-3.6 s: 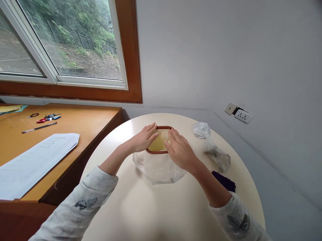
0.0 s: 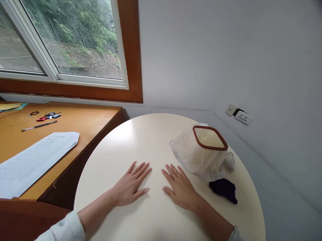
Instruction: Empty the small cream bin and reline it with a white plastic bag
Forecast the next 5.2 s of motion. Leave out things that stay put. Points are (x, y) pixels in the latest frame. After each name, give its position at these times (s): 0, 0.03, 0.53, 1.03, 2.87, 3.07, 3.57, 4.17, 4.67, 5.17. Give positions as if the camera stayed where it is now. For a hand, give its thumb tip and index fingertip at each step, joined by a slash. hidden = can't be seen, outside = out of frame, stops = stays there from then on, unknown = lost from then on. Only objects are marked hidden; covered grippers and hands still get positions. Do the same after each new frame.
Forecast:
small cream bin: (205, 151) (205, 151) (205, 151) (205, 151) (166, 160) (160, 155) (160, 148) stops
brown bin rim: (210, 138) (210, 138) (210, 138) (209, 137) (184, 128) (195, 131) (199, 144) (198, 156) stops
translucent white plastic bag: (197, 157) (197, 157) (197, 157) (196, 156) (166, 170) (161, 166) (160, 161) (160, 161) (159, 160) (158, 149)
left hand: (147, 190)/(153, 169) (147, 190)/(153, 169) (147, 189)/(153, 169) (136, 168)/(127, 178) (166, 170)/(148, 139) (159, 165)/(144, 135) (146, 159)/(140, 136) (153, 152)/(152, 147) (140, 153)/(137, 151) (128, 127)/(126, 129)
right hand: (165, 187)/(163, 170) (165, 187)/(162, 170) (166, 185)/(162, 170) (202, 150)/(200, 145) (180, 144)/(177, 143) (189, 148)/(187, 145) (192, 155)/(190, 153) (190, 162)/(188, 163) (180, 153)/(182, 152) (188, 134)/(186, 136)

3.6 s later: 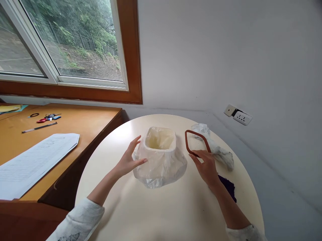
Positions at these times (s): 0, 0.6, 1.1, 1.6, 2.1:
brown bin rim: (198, 144) (198, 156) stops
translucent white plastic bag: (160, 162) (160, 162) (159, 161) (158, 150) (158, 131)
left hand: (147, 159)/(141, 136) (153, 152)/(152, 147) (140, 153)/(137, 152) (128, 128)/(127, 130) (111, 123)/(110, 125)
right hand: (191, 154)/(190, 153) (189, 162)/(188, 163) (179, 153)/(182, 152) (187, 134)/(185, 137) (206, 127)/(205, 127)

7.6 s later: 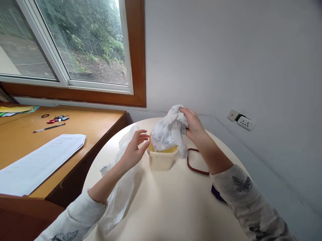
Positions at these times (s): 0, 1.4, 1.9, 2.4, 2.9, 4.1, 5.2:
crumpled white plastic bag: (169, 131) (168, 136) (169, 137) (165, 138) (167, 137) (166, 140) (164, 142)
left hand: (150, 141)/(149, 133) (161, 138)/(162, 136) (164, 140)/(163, 140) (162, 142)/(159, 142) (165, 144)/(161, 146) (162, 141)/(159, 146) (160, 140)/(159, 143)
right hand: (176, 111)/(174, 114) (167, 138)/(165, 135) (168, 141)/(167, 140) (168, 139)/(175, 142) (166, 140)/(168, 144) (171, 136)/(173, 141) (164, 139)/(167, 144)

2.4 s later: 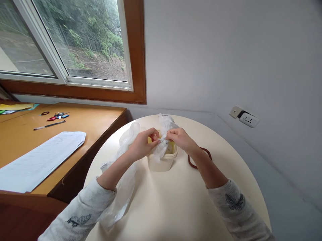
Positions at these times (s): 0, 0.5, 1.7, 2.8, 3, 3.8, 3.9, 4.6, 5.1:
crumpled white plastic bag: (165, 137) (166, 136) (165, 138) (163, 141) (162, 138) (165, 145) (165, 145) (167, 142) (165, 141)
right hand: (167, 137)/(175, 140) (165, 139)/(168, 142) (170, 134)/(172, 139) (163, 138)/(166, 142) (165, 139)/(172, 141) (171, 134)/(167, 138) (171, 133)/(165, 136) (169, 133)/(164, 131) (168, 131)/(162, 128)

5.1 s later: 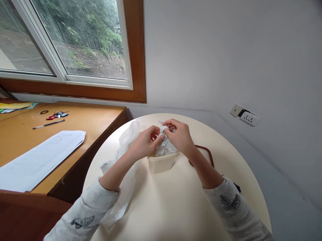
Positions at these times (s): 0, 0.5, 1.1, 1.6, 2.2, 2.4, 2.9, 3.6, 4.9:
crumpled white plastic bag: (165, 140) (162, 133) (161, 139) (162, 141) (160, 141) (162, 140) (154, 137) (160, 118) (177, 136)
left hand: (164, 136)/(163, 137) (161, 131)/(162, 130) (163, 133)/(164, 130) (160, 136)/(161, 138) (163, 134)/(162, 129) (160, 138)/(162, 128) (144, 125)/(143, 121) (140, 103)/(139, 100) unknown
right hand: (168, 130)/(162, 127) (168, 135)/(167, 131) (168, 131)/(163, 130) (166, 133)/(167, 135) (166, 131)/(164, 132) (167, 130)/(166, 129) (171, 127)/(171, 121) (168, 119)/(167, 119) (174, 126)/(181, 128)

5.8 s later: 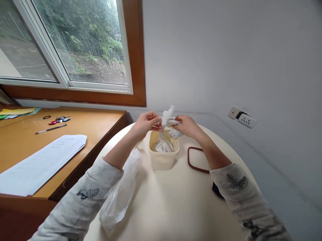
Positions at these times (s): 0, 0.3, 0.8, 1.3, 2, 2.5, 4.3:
crumpled white plastic bag: (167, 129) (169, 122) (165, 126) (164, 123) (161, 118) (164, 134) (159, 122)
left hand: (164, 118)/(158, 120) (159, 108)/(160, 119) (164, 113)/(163, 114) (155, 104)/(163, 112) (129, 115)/(129, 103) (144, 134)/(146, 118) (108, 107)/(119, 103)
right hand: (174, 126)/(174, 125) (182, 117)/(177, 115) (178, 106)/(174, 111) (167, 120)/(166, 117) (193, 110)/(196, 108) (187, 111)/(187, 110) (201, 113)/(199, 112)

